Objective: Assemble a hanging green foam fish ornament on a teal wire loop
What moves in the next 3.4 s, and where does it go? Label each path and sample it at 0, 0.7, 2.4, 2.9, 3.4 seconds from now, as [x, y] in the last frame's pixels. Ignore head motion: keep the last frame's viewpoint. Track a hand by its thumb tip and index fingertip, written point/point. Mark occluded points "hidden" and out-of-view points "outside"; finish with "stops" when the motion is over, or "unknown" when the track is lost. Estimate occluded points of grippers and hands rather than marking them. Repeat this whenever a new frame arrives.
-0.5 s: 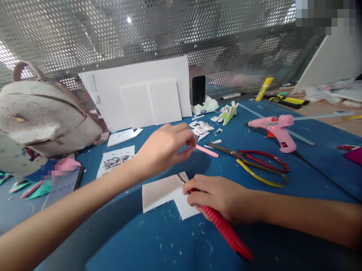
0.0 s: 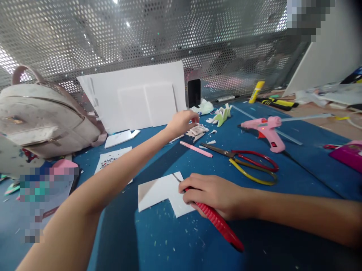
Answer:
red utility knife: [213, 216] [224, 197] [171, 206] [185, 218] [208, 235]
white L-shaped foam piece: [166, 190] [171, 191] [180, 185] [181, 187] [185, 190]
left hand: [198, 123]/[197, 123] [138, 211]/[147, 200] [153, 229]/[170, 221] [154, 233]/[169, 222] [160, 228]/[171, 217]
right hand: [196, 204]/[189, 207] [197, 189]/[191, 192] [184, 230]/[177, 235] unknown

